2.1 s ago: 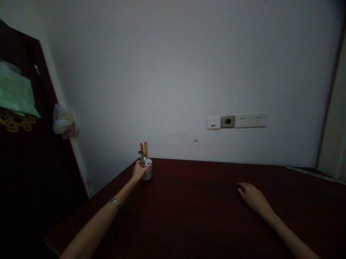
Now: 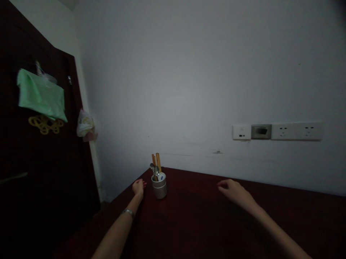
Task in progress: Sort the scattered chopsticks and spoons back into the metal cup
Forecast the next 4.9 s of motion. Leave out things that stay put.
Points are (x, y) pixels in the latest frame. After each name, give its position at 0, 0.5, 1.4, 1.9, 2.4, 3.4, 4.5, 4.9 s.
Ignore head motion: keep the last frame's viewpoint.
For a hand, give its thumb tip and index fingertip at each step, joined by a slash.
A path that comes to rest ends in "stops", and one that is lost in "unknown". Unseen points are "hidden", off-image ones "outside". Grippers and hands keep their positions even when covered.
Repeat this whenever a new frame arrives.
white ceramic spoon: (162, 177) (162, 177) (161, 178) (160, 177) (160, 172) (182, 178) stops
left hand: (141, 180)/(143, 180) (146, 179)/(148, 180) (146, 174)/(148, 175) (154, 172)/(155, 176) (155, 171)/(157, 174) (155, 172)/(155, 176) (152, 166)/(152, 166) (153, 166)/(152, 166)
right hand: (220, 187)/(218, 186) (167, 169)/(165, 168) (162, 175)/(162, 175) (161, 174)/(161, 174) (163, 165)/(162, 167) (189, 176)/(188, 176) (189, 180)/(190, 178) (189, 174)/(191, 171)

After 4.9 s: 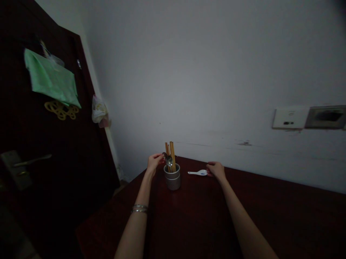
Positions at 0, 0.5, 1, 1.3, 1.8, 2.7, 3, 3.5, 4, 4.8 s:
long metal spoon: (164, 157) (165, 156) (163, 155) (162, 155) (159, 153) (163, 165) (164, 201) (169, 209) stops
left hand: (165, 155)/(164, 155) (165, 154)/(164, 154) (161, 149)/(160, 149) (159, 146)/(158, 146) (152, 139)/(150, 139) (149, 138)/(147, 133) (153, 139)/(155, 137) (166, 157)/(164, 156) (169, 161)/(167, 162) (168, 156)/(167, 159)
right hand: (207, 166)/(208, 163) (204, 161)/(203, 157) (201, 155)/(200, 148) (201, 154)/(202, 146) (186, 150)/(184, 147) (162, 173)/(163, 172) (167, 206)/(167, 206) (172, 216)/(173, 216) (172, 217)/(173, 217) (174, 209)/(175, 210)

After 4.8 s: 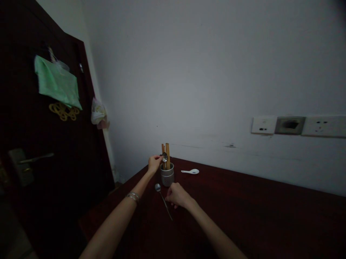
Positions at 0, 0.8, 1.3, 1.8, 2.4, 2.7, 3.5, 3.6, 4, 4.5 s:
shorter metal spoon: (164, 160) (145, 162) (158, 167) (158, 167) (154, 171) (152, 173) stops
wooden chopstick: hidden hidden hidden hidden hidden hidden (153, 144) (157, 145) (177, 157) (200, 163)
wooden chopstick: hidden hidden hidden hidden hidden hidden (152, 144) (156, 146) (176, 156) (178, 162)
left hand: (163, 156)/(163, 159) (148, 154)/(148, 155) (160, 163)/(158, 165) (159, 159)/(160, 160) (166, 155)/(167, 155) (165, 154)/(166, 155) (152, 138)/(153, 137) (155, 137)/(156, 137) (177, 144)/(178, 144) (183, 150)/(183, 151)
right hand: (167, 201)/(168, 202) (180, 184)/(180, 190) (180, 183)/(180, 190) (180, 183)/(181, 190) (180, 184)/(181, 189) (180, 184)/(181, 190) (179, 182)/(179, 187) (180, 176)/(179, 181) (179, 165)/(179, 163) (199, 168)/(200, 169)

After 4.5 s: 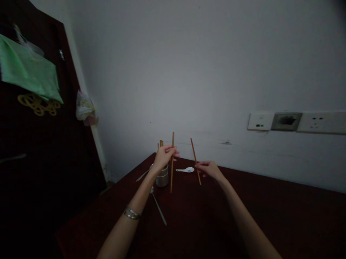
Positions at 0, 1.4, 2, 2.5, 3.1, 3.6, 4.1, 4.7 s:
wooden chopstick: (196, 162) (201, 181) stops
wooden chopstick: (172, 162) (185, 206) stops
wooden chopstick: hidden hidden hidden hidden (133, 138) (116, 194) (99, 208) (115, 193)
wooden chopstick: hidden hidden hidden hidden (138, 141) (145, 178) (140, 218) (139, 236)
left hand: (178, 149)/(178, 150) (188, 169)/(184, 174) (163, 155)/(162, 154) (162, 154)/(162, 155) (136, 131)/(137, 131) (146, 159)/(146, 160) (126, 179)/(121, 183) (129, 182)/(129, 182)
right hand: (195, 167)/(196, 168) (207, 173)/(207, 177) (206, 173)/(206, 177) (206, 174)/(206, 178) (205, 170)/(205, 173) (147, 186)/(148, 187) (146, 228)/(148, 226) (144, 255)/(150, 244)

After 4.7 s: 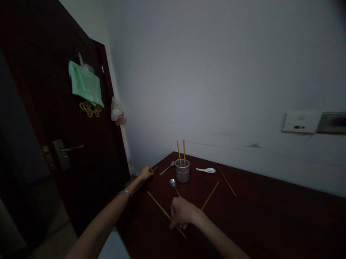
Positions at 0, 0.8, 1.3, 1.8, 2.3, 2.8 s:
wooden chopstick: (148, 178) (164, 167) stops
wooden chopstick: hidden hidden (185, 153) (184, 143) (203, 135) (187, 132)
wooden chopstick: hidden hidden (183, 155) (181, 144) (199, 139) (201, 154)
left hand: (154, 174)/(153, 174) (188, 155)/(179, 146) (187, 153)/(185, 152) (185, 136)/(184, 136) (205, 126)/(203, 126) (190, 120)/(190, 121)
right hand: (171, 232)/(176, 225) (196, 178)/(200, 180) (209, 169)/(212, 172) (211, 164)/(211, 166) (206, 152)/(203, 151) (203, 160)/(203, 164)

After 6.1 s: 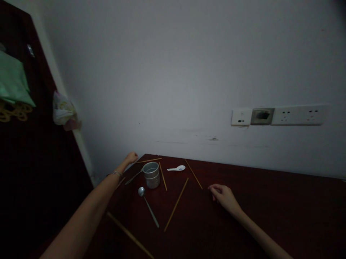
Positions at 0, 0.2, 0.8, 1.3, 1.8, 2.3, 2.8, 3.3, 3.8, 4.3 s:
long metal spoon: (149, 206) (149, 206) (149, 206) (149, 208) (148, 206) (143, 206) (142, 213) stops
wooden chopstick: (131, 236) (131, 236) (131, 236) (131, 236) (131, 236) (131, 236) (131, 236) (131, 236) (127, 244) (108, 257)
left hand: (138, 159)/(138, 159) (135, 157)/(136, 159) (137, 164)/(139, 165) (139, 196)/(144, 192) (143, 207)/(143, 205) (138, 212)/(137, 211) (139, 216)/(134, 220) (129, 210)/(124, 214) (102, 229)/(112, 227) (110, 215)/(117, 218)
right hand: (211, 187)/(208, 191) (211, 189)/(208, 193) (210, 192)/(207, 196) (210, 193)/(207, 196) (210, 194)/(207, 197) (210, 195)/(207, 198) (210, 195)/(207, 198) (209, 195)/(206, 198) (201, 204)/(199, 206) (202, 204)/(200, 205)

